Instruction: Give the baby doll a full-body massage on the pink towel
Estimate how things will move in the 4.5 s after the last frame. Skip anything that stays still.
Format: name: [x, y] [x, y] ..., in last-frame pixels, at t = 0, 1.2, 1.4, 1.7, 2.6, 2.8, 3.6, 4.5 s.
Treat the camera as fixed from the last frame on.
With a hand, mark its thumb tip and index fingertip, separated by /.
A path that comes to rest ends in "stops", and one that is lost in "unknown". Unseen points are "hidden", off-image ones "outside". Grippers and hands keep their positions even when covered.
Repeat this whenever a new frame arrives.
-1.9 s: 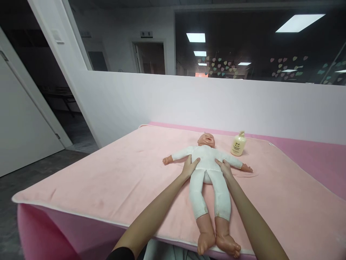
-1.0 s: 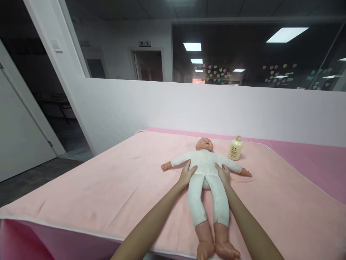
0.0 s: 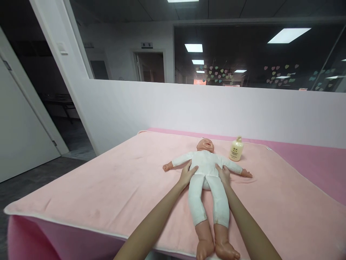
baby doll in white bodysuit: [207, 175] [206, 175] [206, 175] [205, 174] [206, 173] [206, 173] [205, 178] [203, 182]
left hand: [198, 166]/[196, 157] [198, 166]/[198, 159] [199, 166]/[198, 159] [199, 166]/[198, 160] [199, 166]/[198, 159] [199, 166]/[198, 159] [195, 169]/[194, 165] [201, 143]/[201, 139]
right hand: [216, 164]/[219, 167] [216, 165]/[217, 165] [215, 164]/[217, 165] [215, 164]/[216, 165] [215, 164]/[217, 165] [215, 164]/[217, 165] [215, 165]/[220, 169] [203, 147]/[205, 141]

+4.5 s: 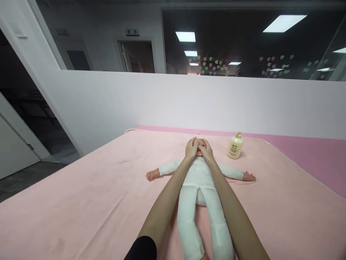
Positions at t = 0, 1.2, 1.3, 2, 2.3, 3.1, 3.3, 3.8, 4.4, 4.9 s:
left hand: [197, 141]/[196, 137] [198, 142]/[199, 139] [198, 142]/[199, 139] [198, 143]/[199, 138] [195, 142]/[199, 138] [196, 142]/[199, 139] [197, 141]/[199, 139] [196, 141]/[199, 138] [198, 150]/[198, 140] [203, 154]/[200, 139]
right hand: [199, 145]/[201, 139] [200, 141]/[200, 138] [200, 141]/[200, 138] [201, 142]/[200, 138] [204, 141]/[200, 138] [203, 141]/[201, 138] [203, 140]/[201, 138] [204, 140]/[201, 137] [204, 153]/[204, 140] [205, 154]/[205, 140]

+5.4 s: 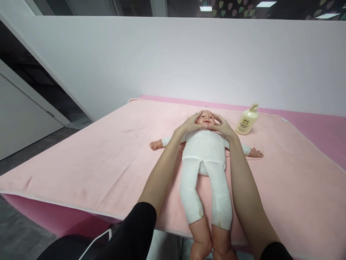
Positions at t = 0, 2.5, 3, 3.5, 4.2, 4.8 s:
left hand: [207, 128]/[205, 111] [224, 143]/[227, 149] [211, 155]/[210, 138] [195, 143]/[202, 138] [206, 153]/[208, 142] [203, 154]/[210, 150]

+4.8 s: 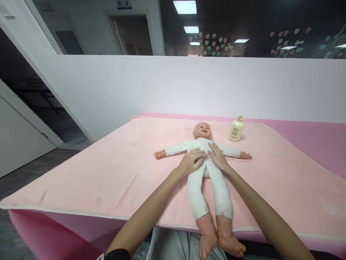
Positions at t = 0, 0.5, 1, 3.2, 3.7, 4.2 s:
left hand: [203, 158]/[209, 154] [196, 150]/[194, 143] [206, 160]/[212, 160] unknown
right hand: [208, 151]/[207, 144] [200, 163]/[193, 163] [208, 149]/[213, 144] [221, 151]/[221, 151] [206, 155]/[210, 147] unknown

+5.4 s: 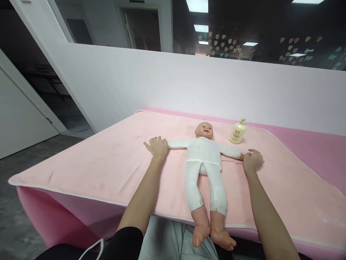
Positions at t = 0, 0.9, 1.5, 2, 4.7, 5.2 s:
right hand: [249, 152]/[246, 151] [224, 152]/[224, 150] [236, 146]/[233, 148] [224, 147]/[226, 143] [222, 152]/[220, 145] [230, 148]/[230, 149]

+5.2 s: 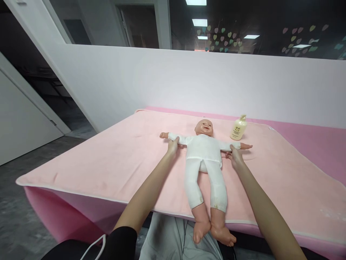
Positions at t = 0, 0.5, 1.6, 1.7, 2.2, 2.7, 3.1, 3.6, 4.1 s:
left hand: [180, 138]/[180, 138] [186, 140]/[186, 137] [185, 140]/[185, 138] [189, 144]/[190, 138] [176, 137]/[178, 137] [153, 135]/[144, 130] [193, 146]/[195, 146] [193, 147]/[194, 146] [204, 232]/[207, 212]
right hand: [230, 144]/[230, 146] [224, 144]/[225, 144] [224, 145]/[225, 145] [221, 148]/[221, 145] [231, 144]/[230, 145] [254, 147]/[258, 144] [218, 151]/[214, 150] [221, 150]/[217, 149] [229, 150]/[231, 145]

